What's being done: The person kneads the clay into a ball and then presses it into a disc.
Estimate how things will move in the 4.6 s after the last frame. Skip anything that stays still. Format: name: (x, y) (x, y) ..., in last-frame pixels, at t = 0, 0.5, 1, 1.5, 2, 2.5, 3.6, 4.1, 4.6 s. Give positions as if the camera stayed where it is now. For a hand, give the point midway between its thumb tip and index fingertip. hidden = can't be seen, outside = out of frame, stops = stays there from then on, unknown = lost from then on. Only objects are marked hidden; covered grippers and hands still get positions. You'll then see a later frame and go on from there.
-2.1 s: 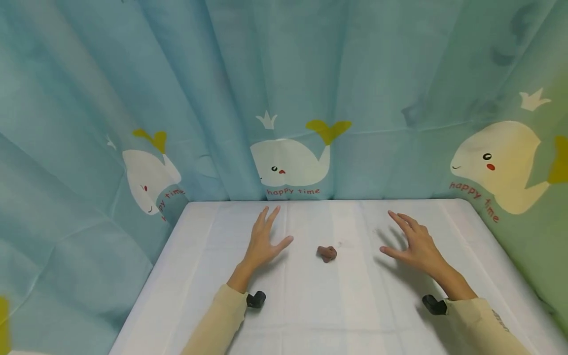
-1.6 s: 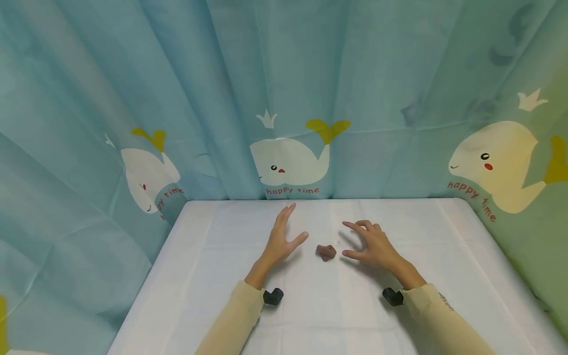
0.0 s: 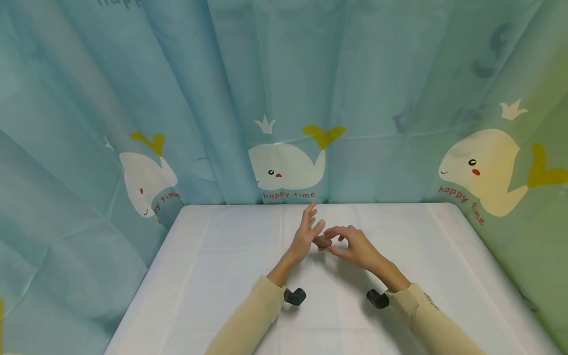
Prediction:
brown clay lump: (322, 242) (324, 243) (332, 248) (332, 253) (335, 251) (339, 250) (334, 251) (339, 251) (335, 255)
left hand: (319, 210) (320, 208) (325, 213) (326, 220) (323, 211) (334, 214) (320, 209) (327, 214) (326, 219)
right hand: (327, 243) (326, 235) (337, 217) (342, 214) (340, 224) (350, 212) (343, 216) (352, 209) (344, 213)

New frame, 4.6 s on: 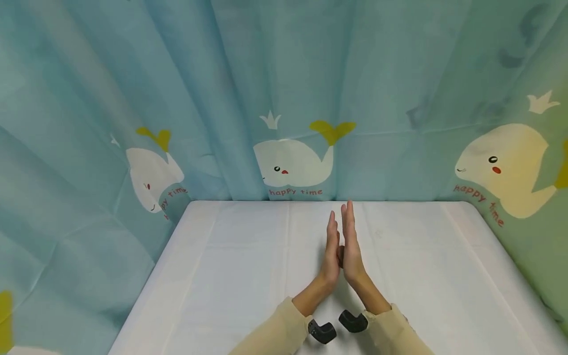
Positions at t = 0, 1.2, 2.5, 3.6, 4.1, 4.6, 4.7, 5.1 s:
right hand: (351, 212) (348, 211) (352, 214) (353, 223) (356, 218) (346, 223) stops

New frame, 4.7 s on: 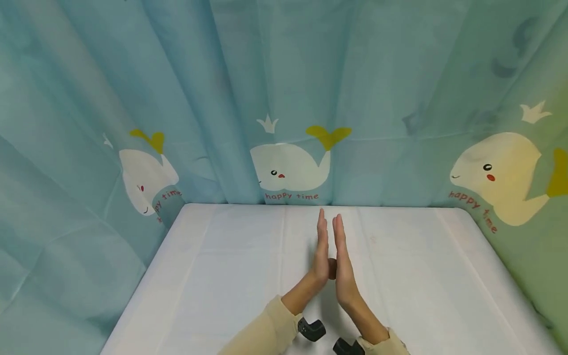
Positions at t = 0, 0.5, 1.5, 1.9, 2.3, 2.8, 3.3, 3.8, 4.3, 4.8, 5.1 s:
brown clay lump: (333, 268) (332, 266) (343, 260) (332, 265) (329, 264) (336, 264) (336, 260) (336, 260) (334, 264) (329, 262) (337, 264)
right hand: (344, 227) (347, 229) (354, 210) (344, 220) (344, 227) (351, 220) (352, 214) (350, 213) (346, 215) (341, 223) (350, 222)

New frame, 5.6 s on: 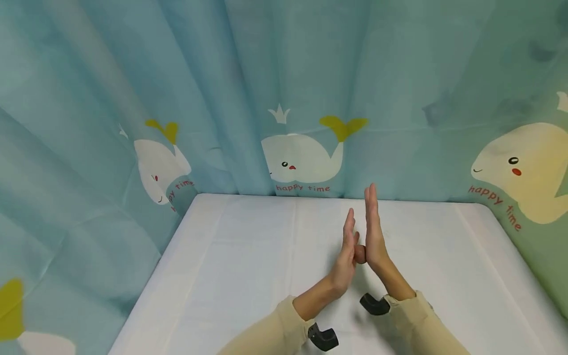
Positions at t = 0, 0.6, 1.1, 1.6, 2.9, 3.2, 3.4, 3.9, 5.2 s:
brown clay lump: (359, 254) (350, 257) (339, 260) (339, 259) (344, 255) (344, 254) (337, 254) (345, 253) (345, 257)
left hand: (349, 219) (338, 212) (331, 209) (333, 211) (335, 211) (333, 209) (329, 207) (332, 208) (336, 209)
right hand: (373, 198) (362, 209) (353, 219) (351, 217) (361, 211) (359, 211) (350, 215) (360, 210) (364, 216)

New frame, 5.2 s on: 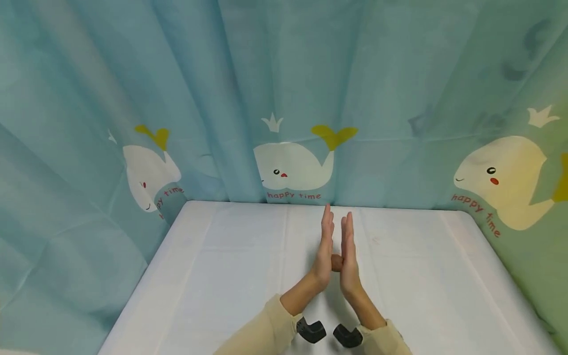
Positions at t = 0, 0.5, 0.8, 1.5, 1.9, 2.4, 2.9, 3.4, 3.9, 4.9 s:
right hand: (354, 223) (361, 216) (350, 231) (350, 226) (362, 215) (357, 215) (346, 214) (338, 221) (345, 221) (355, 208)

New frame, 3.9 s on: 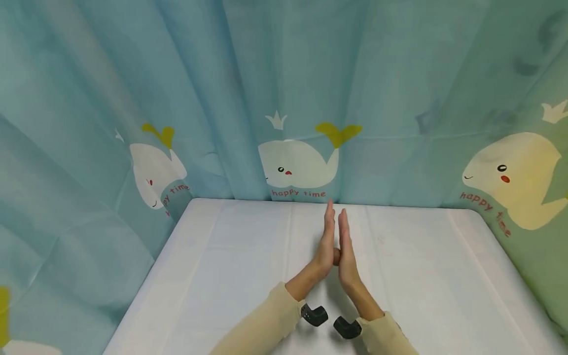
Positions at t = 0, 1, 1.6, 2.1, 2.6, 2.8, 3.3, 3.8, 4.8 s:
right hand: (349, 220) (359, 206) (362, 210) (360, 211) (362, 210) (354, 217) stops

